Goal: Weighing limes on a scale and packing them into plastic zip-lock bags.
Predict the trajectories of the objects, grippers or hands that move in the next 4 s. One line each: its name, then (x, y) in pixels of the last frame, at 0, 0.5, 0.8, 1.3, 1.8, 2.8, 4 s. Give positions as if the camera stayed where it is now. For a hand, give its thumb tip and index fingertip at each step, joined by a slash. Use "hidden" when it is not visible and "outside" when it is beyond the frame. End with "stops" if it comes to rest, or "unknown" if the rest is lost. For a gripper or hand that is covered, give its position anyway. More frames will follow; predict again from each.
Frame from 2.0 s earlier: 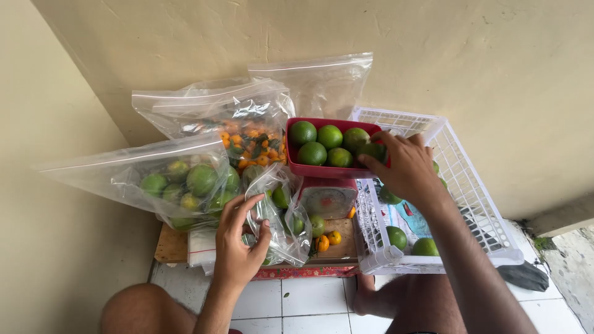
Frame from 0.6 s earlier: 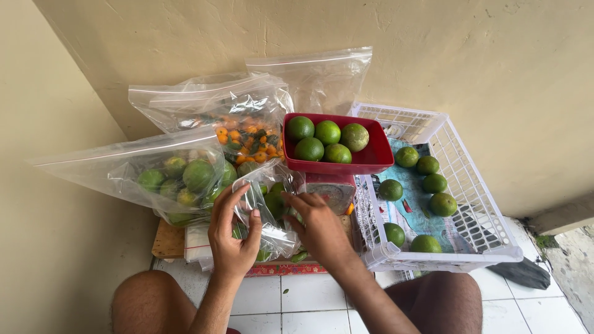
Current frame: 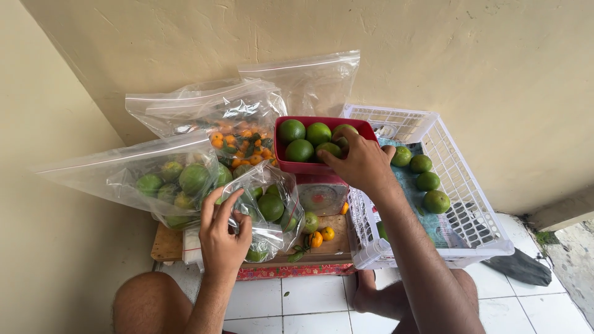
clear zip-lock bag with red seal: (265, 212) (260, 213) (253, 208) (257, 207) (263, 208) (257, 209) (263, 209)
green lime: (328, 152) (265, 197) (248, 185) (255, 179) (262, 182) hidden hidden
green lime: (299, 151) (299, 151) (299, 151) (299, 151) (299, 151) (248, 187) hidden
left hand: (238, 216)/(239, 192) (243, 219)/(232, 181) (244, 212)/(232, 178) (247, 203)/(230, 172) (247, 205)/(232, 174) (241, 210)/(235, 175) (243, 207)/(230, 174)
right hand: (321, 155)/(337, 139) (261, 212)/(266, 180) (247, 199)/(251, 168) (264, 201)/(260, 180) (317, 150)/(328, 145) (249, 200)/(252, 179) (338, 146)/(344, 124)

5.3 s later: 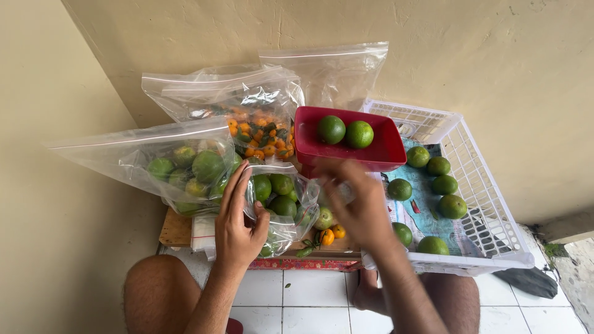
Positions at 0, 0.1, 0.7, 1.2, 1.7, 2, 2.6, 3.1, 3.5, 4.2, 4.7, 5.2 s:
bright green lime: (359, 135) (359, 135) (361, 134) (360, 155) (273, 198) (274, 200) (277, 201) (277, 201) hidden hidden hidden hidden
dark green lime: (331, 129) (331, 129) (331, 129) (331, 129) (331, 129) (331, 129) (331, 129) (340, 114) (268, 186) (275, 197) hidden hidden
left hand: (258, 204)/(252, 168) (258, 203)/(252, 168) (258, 204)/(252, 168) (258, 204)/(251, 167) (257, 205)/(250, 167) (257, 204)/(250, 169) (259, 205)/(251, 169) (258, 204)/(250, 167) (259, 202)/(250, 166) (250, 197)/(237, 159) (252, 194)/(242, 146) (275, 196)/(279, 167)
right hand: (324, 181)/(316, 172) (354, 140)/(352, 128) (354, 145)/(357, 120) (345, 162)/(385, 133) (273, 216)/(290, 198) (282, 215)/(294, 206) (358, 116)/(360, 94) (337, 125)/(344, 91) (270, 207)/(285, 177) (291, 207)/(288, 194) (301, 242)/(301, 241) (297, 238)/(292, 229)

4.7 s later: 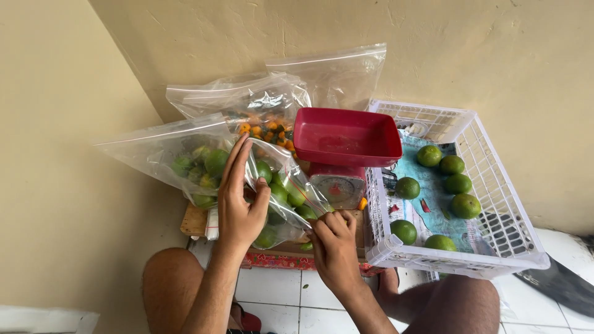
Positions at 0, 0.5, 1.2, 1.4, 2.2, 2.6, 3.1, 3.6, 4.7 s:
clear zip-lock bag with red seal: (280, 197) (281, 194) (279, 195) (279, 199) (257, 219) (272, 192) (283, 183) (285, 181) (292, 194)
left hand: (259, 184)/(248, 140) (274, 182)/(279, 157) (262, 261)/(252, 244) (242, 257)/(240, 245) (171, 207)/(177, 201) (170, 133)/(178, 131) (189, 115)/(199, 119) (193, 112)/(199, 119) (350, 155)/(349, 149)
right hand: (309, 231)/(309, 230) (302, 225)/(296, 216) (257, 260)/(257, 250) (252, 257)/(260, 234) (327, 196)/(328, 197) (356, 158)/(355, 161) (366, 149)/(365, 153) (370, 152)/(367, 156) (364, 155)/(360, 158)

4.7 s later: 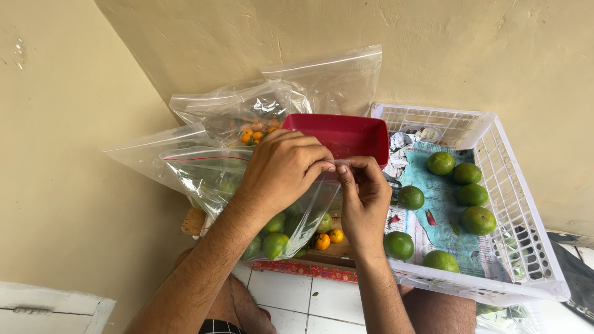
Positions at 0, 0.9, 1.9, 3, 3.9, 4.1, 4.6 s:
clear zip-lock bag with red seal: (265, 204) (269, 207) (264, 215) (264, 217) (264, 222) stops
left hand: (325, 166)/(325, 160) (294, 170)/(297, 165) (289, 182)/(291, 169) (275, 180)/(277, 175) (270, 182)/(268, 182) (265, 183)/(264, 180) (256, 193)/(256, 189)
right hand: (339, 167)/(336, 169) (338, 166)/(339, 167) (318, 178)/(316, 175) (303, 180)/(301, 178) (289, 188)/(291, 180) (295, 187)/(293, 182) (287, 195)/(286, 189)

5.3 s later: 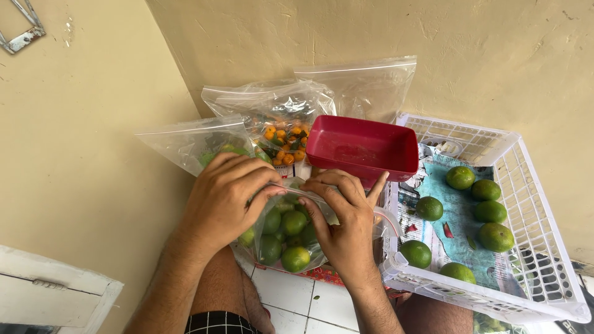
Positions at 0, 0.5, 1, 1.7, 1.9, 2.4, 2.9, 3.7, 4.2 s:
left hand: (279, 188)/(276, 183) (273, 193)/(272, 187) (275, 203)/(277, 196) (261, 191)/(263, 187) (271, 200)/(270, 185) (283, 205)/(286, 198) (285, 197)/(289, 192) (282, 190)/(284, 186) (281, 192)/(291, 190)
right hand: (298, 204)/(302, 193) (297, 204)/(300, 193) (290, 205)/(293, 198) (295, 204)/(297, 197) (299, 202)/(300, 198) (297, 208)/(298, 202) (320, 205)/(320, 199) (342, 205)/(344, 197) (355, 197)/(353, 196)

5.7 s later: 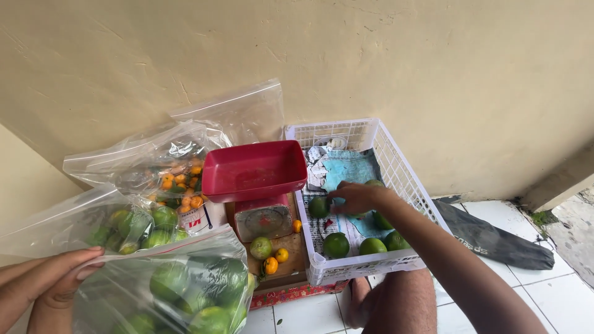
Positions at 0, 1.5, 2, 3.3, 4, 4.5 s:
clear zip-lock bag with red seal: (172, 288) (325, 99) (379, 79) (354, 133) stops
left hand: (75, 300)/(106, 260) outside (393, 17)/(396, 19) (384, 90)/(384, 92) (314, 166)/(311, 148) (328, 270)/(328, 259)
right hand: (331, 209)/(329, 199) (408, 289)/(412, 281) (390, 278)/(391, 270) (393, 275)/(385, 265) (455, 243)/(473, 226) (444, 242)/(438, 218)

